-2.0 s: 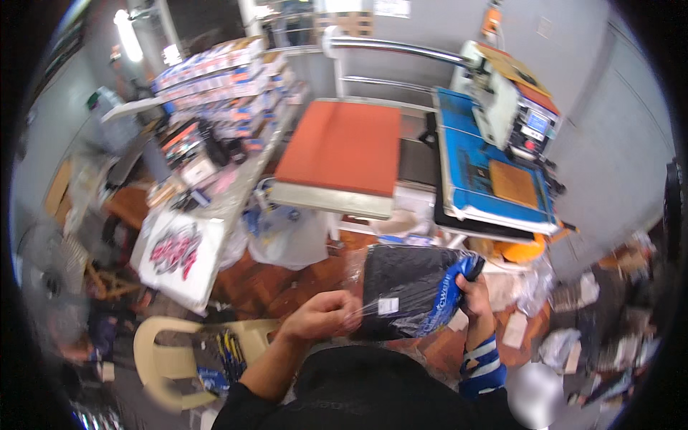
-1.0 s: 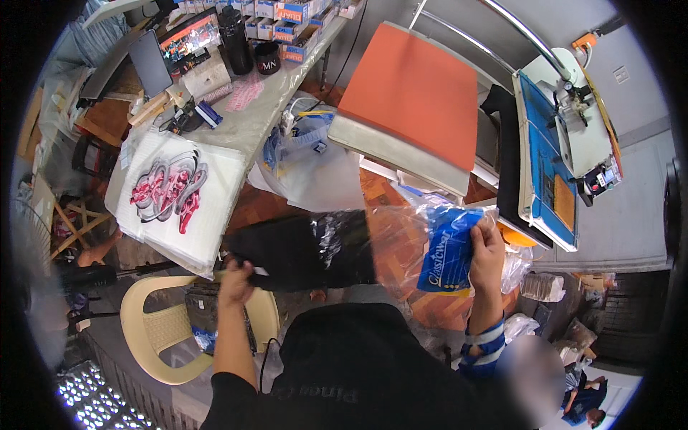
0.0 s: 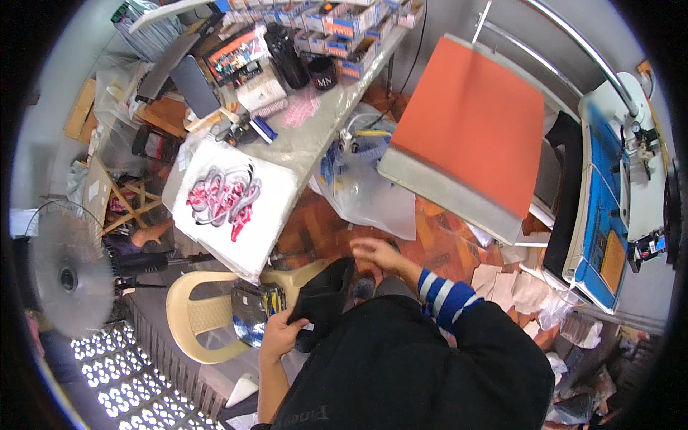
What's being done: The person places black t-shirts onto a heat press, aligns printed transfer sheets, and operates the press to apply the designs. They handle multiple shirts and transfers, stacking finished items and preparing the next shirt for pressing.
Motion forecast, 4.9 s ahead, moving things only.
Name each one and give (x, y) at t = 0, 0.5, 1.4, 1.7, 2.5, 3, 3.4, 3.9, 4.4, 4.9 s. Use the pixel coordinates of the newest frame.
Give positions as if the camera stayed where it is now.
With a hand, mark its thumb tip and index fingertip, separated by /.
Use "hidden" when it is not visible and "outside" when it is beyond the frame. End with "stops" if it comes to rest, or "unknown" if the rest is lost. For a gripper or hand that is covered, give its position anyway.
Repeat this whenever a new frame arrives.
black t-shirt: (323, 299) (364, 272) (428, 370) (430, 369) (410, 314) (436, 316) (453, 347) (460, 361) (476, 389) (528, 387)
tan cardboard insert: hidden hidden (420, 324) (464, 321) (499, 320) (521, 319) stops
left hand: (307, 321)/(305, 311) (318, 275)/(316, 269) (428, 367)/(434, 354) (415, 367)/(414, 356) (362, 265)/(365, 257) (388, 254)/(392, 248) (446, 270)/(455, 270) (482, 299)/(487, 294) (491, 334)/(493, 334) (599, 339)/(601, 335)
right hand: (359, 247)/(354, 244) (403, 285)/(411, 270) (434, 379)/(440, 376) (458, 373)/(446, 370) (442, 345)/(445, 338) (462, 359)/(464, 357) (458, 406)/(463, 400) (464, 409)/(472, 401) outside outside

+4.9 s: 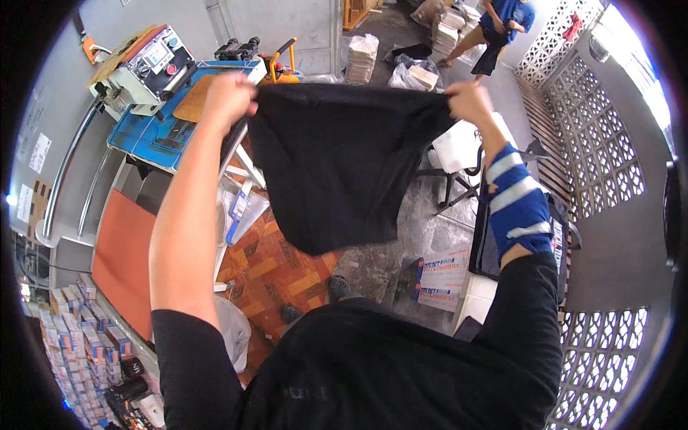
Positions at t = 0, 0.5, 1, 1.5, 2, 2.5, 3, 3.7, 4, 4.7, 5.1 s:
black t-shirt: (339, 161) (306, 273) (220, 310) (136, 308) (145, 258) (148, 254) (146, 258) (145, 258) (145, 262) (144, 256) (138, 256)
left hand: (253, 93)/(255, 88) (239, 289)/(237, 286) (189, 369)/(185, 365) (121, 373)/(113, 369) (90, 290)/(89, 289) (94, 271)/(90, 271) (163, 337)/(166, 337) (159, 340)/(161, 336) (161, 340)/(166, 336) (158, 341)/(152, 341) (199, 329)/(185, 309)
right hand: (451, 103)/(450, 99) (368, 229)/(368, 225) (261, 237)/(253, 238) (153, 188)/(150, 186) (116, 169)/(120, 163) (114, 184)/(117, 172) (190, 215)/(197, 210) (194, 208)/(193, 211) (195, 205)/(196, 211) (196, 211)/(201, 204) (199, 278)/(184, 274)

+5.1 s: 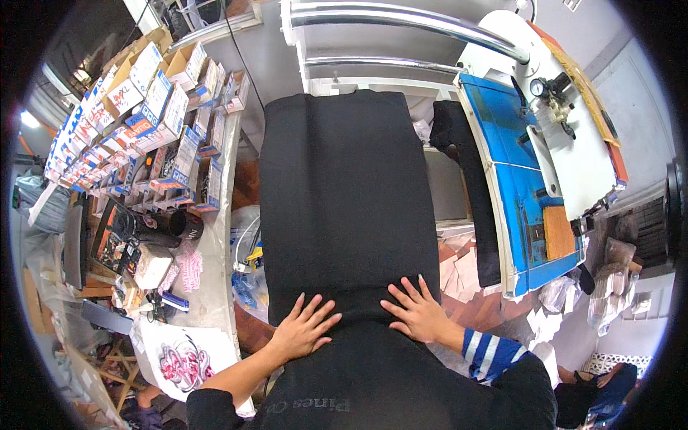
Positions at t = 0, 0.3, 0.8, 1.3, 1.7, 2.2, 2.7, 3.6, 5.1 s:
black t-shirt: (348, 204) (344, 185) (342, 198) (347, 194) (347, 202) (341, 210) (341, 210) (341, 210) (348, 198)
small pink logo transfer: hidden hidden hidden hidden hidden hidden hidden (173, 293) (378, 146)
left hand: (330, 340)/(340, 316) (287, 250)/(290, 241) (268, 134)/(274, 143) (264, 260)/(264, 256) (269, 288)/(273, 284) (241, 309)/(240, 307) (196, 276)/(189, 276) (178, 285)/(180, 286) (367, 110)/(374, 106)
right hand: (392, 325)/(385, 303) (424, 194)/(426, 189) (417, 123)/(410, 129) (438, 236)/(440, 233) (445, 262)/(438, 256) (434, 286)/(435, 289) (430, 311)/(430, 310) (441, 322)/(446, 323) (395, 143)/(397, 143)

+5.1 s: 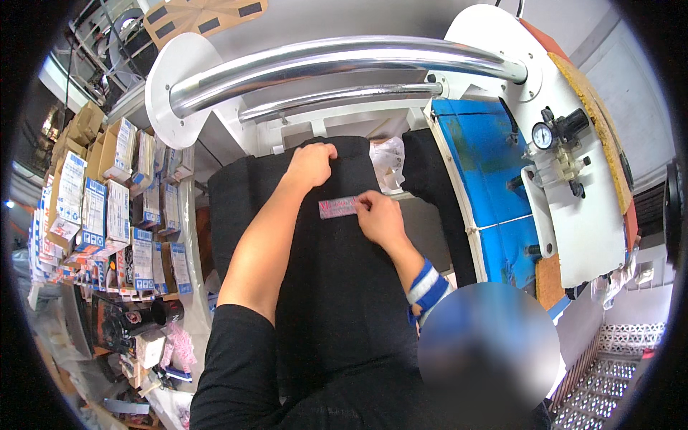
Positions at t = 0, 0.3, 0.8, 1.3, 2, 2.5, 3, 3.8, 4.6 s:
left hand: (322, 161)/(330, 152) (289, 170)/(295, 161) (224, 192)/(232, 183) (295, 196)/(299, 177) (312, 219)/(309, 205) (319, 234)/(310, 214) unknown
right hand: (357, 204)/(361, 201) (355, 181)/(358, 169) (345, 161)/(351, 152) (337, 235)/(345, 209) (337, 231)/(346, 206) (341, 227)/(349, 203) (341, 228)/(349, 204) (342, 227)/(350, 203) (346, 221)/(355, 198)

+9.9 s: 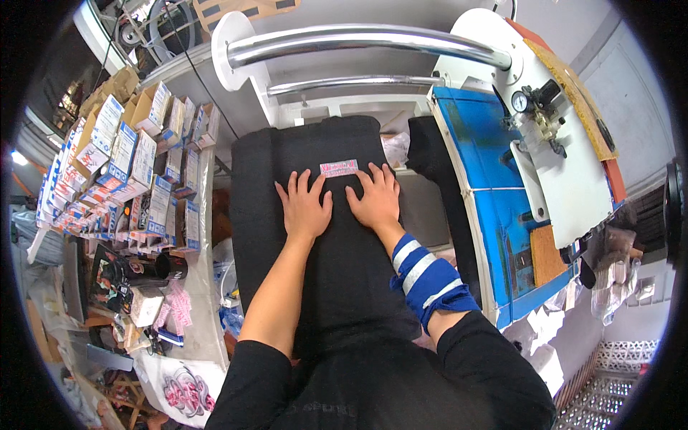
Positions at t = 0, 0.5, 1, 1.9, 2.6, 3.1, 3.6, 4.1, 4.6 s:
blue and white heat press head: (516, 181) (516, 181) (516, 181) (529, 188) (531, 193) (530, 199) (519, 208) (503, 204) (502, 207)
left hand: (328, 196)/(321, 176) (327, 188)/(320, 171) (344, 313)/(349, 307) outside/(463, 419) outside/(461, 427) outside outside outside outside
right hand: (351, 191)/(360, 171) (352, 186)/(364, 165) (440, 316)/(441, 314) (555, 230)/(561, 224) (552, 230)/(561, 222) (548, 233)/(561, 223) (543, 244)/(551, 235) (527, 254)/(538, 241) (541, 233)/(590, 223)

